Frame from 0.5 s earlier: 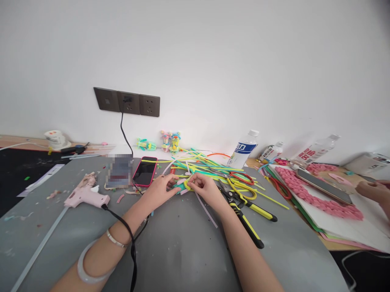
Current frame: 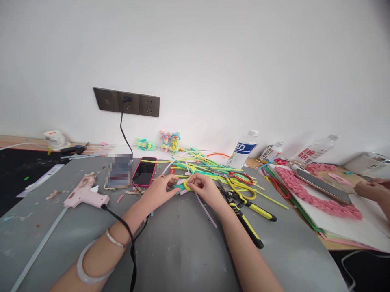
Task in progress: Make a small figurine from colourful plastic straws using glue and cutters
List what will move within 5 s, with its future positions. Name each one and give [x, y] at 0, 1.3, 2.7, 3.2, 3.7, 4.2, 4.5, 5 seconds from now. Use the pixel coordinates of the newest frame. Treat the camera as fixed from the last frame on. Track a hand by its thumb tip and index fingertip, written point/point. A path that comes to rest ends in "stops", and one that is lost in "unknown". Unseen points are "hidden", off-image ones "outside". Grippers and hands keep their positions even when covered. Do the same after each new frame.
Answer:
left hand: [180, 189]/[180, 181] [179, 188]/[181, 181] [184, 188]/[182, 189] [175, 177]/[175, 182] [159, 168]/[161, 169] [155, 179]/[156, 182] [152, 172]/[154, 168] [146, 169]/[150, 166]
right hand: [186, 182]/[189, 185] [194, 174]/[190, 183] [183, 185]/[188, 193] [190, 178]/[194, 189] [207, 168]/[205, 177] [209, 168]/[204, 176] stops

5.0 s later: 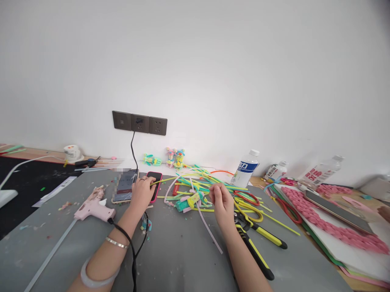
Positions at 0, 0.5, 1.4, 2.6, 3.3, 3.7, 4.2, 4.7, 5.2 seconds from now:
black and yellow cutters: [250, 233] [241, 224] [247, 228] [233, 227] [233, 227] [233, 226] [244, 234] [255, 232] [202, 223]
thin yellow fuzzy straw: [166, 180] [168, 181] [168, 180] [178, 178] [178, 192] [163, 194] [160, 197] [162, 203] [161, 205]
left hand: [152, 184]/[155, 181] [153, 184]/[155, 186] [158, 178]/[160, 179] [162, 181]/[164, 180] [176, 191]/[180, 188] [176, 189]/[178, 183] [176, 186]/[178, 190] [177, 191]/[180, 195] [178, 193]/[168, 203]
right hand: [216, 186]/[211, 193] [246, 217]/[246, 220] [248, 238]/[254, 237] [215, 177]/[213, 180] [189, 187]/[187, 191] [226, 217]/[234, 208] [248, 250]/[247, 230] [243, 235]/[241, 224] [198, 236]/[201, 221]

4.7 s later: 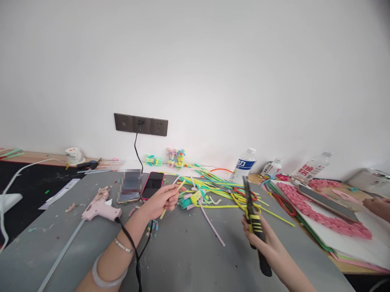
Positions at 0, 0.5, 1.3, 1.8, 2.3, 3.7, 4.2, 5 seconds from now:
black and yellow cutters: [255, 225] [205, 219] [208, 234] [210, 237] [209, 239] [206, 234] [208, 235] [234, 226]
thin yellow fuzzy straw: [173, 198] [175, 200] [165, 211] [164, 217] [165, 217] [167, 215] [168, 216] [174, 207]
left hand: [182, 189]/[184, 193] [183, 190]/[173, 200] [186, 202]/[175, 219] [187, 206]/[184, 220] [188, 206]/[187, 219] [190, 206]/[185, 213] [190, 207]/[185, 214] [184, 192]/[185, 199]
right hand: [244, 227]/[242, 218] [202, 230]/[205, 216] [207, 249]/[205, 236] [210, 255]/[207, 246] [209, 256]/[204, 245] [204, 250]/[203, 237] [210, 256]/[202, 240] [227, 235]/[227, 224]

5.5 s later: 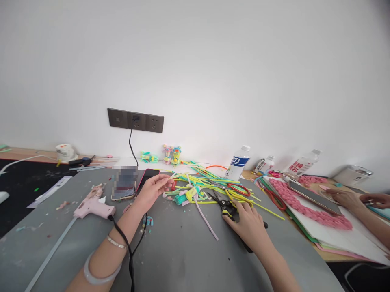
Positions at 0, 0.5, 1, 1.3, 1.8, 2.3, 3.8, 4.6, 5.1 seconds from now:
thin yellow fuzzy straw: [170, 179] [176, 174] [172, 182] [172, 182] [173, 183] [181, 187] stops
short yellow straw piece: hidden [185, 172] [197, 176] hidden hidden hidden hidden hidden hidden
left hand: [170, 178]/[170, 179] [175, 182]/[170, 183] [172, 177]/[170, 180] [171, 177]/[170, 181] [172, 177]/[171, 183] [177, 184]/[176, 188] [178, 185]/[176, 192] [177, 188]/[175, 194] [178, 187]/[179, 194]
right hand: [228, 214]/[232, 202] [188, 169]/[184, 174] [199, 179]/[201, 181] [193, 193]/[195, 194] [194, 193]/[194, 193] [188, 184]/[188, 186] [181, 188]/[180, 190] [181, 186]/[180, 189] [183, 184]/[181, 187]

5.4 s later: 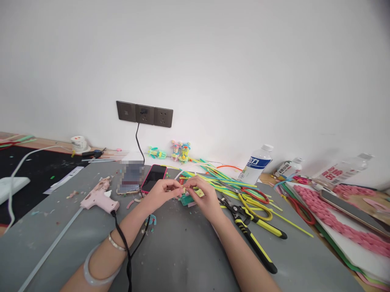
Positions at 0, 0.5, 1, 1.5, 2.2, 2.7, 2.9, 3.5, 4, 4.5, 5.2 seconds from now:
thin yellow fuzzy straw: [184, 188] [184, 190] [183, 189] [180, 183] [177, 181] [178, 181] [178, 180] [179, 181] [179, 181] [179, 180] [175, 176]
left hand: [185, 189]/[184, 195] [187, 190]/[183, 195] [185, 189]/[182, 194] [181, 181]/[178, 187] [177, 179]/[178, 183] [177, 179]/[178, 183] [178, 179]/[178, 182] [178, 181]/[180, 179] [179, 180]/[180, 180] [178, 179]/[180, 180] [177, 176]/[175, 173]
right hand: [188, 187]/[185, 190] [187, 188]/[185, 190] [186, 188]/[184, 191] [184, 191]/[180, 184] [183, 191]/[178, 182] [183, 191]/[178, 181] [184, 192]/[178, 181] [189, 192]/[179, 181] [190, 192]/[179, 183] [189, 187]/[179, 181] [204, 179]/[202, 180]

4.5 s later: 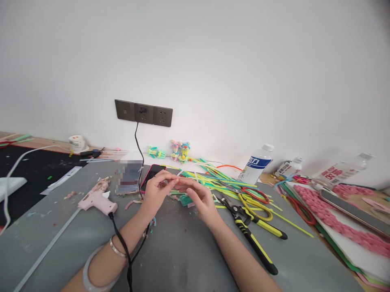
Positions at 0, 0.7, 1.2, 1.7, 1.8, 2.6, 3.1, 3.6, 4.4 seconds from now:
thin yellow fuzzy straw: [179, 180] [174, 176] [180, 182] [182, 188] [184, 195] [178, 219] stops
short yellow straw piece: hidden [202, 176] [188, 187] [199, 174] [200, 172] [184, 191] [184, 190] [187, 186] [187, 185]
left hand: [177, 179]/[179, 180] [176, 177]/[174, 173] [180, 182]/[179, 181] [182, 190]/[183, 193] [183, 198]/[184, 200] [185, 191]/[182, 194] [184, 190]/[183, 192] [184, 187]/[189, 188] [184, 186]/[188, 187]
right hand: [188, 188]/[178, 181] [204, 179]/[201, 180] [195, 184]/[193, 187] [203, 174]/[200, 176] [204, 174]/[201, 173] [186, 189]/[186, 193] [188, 188]/[187, 191] [192, 185]/[192, 188] [191, 183]/[191, 186]

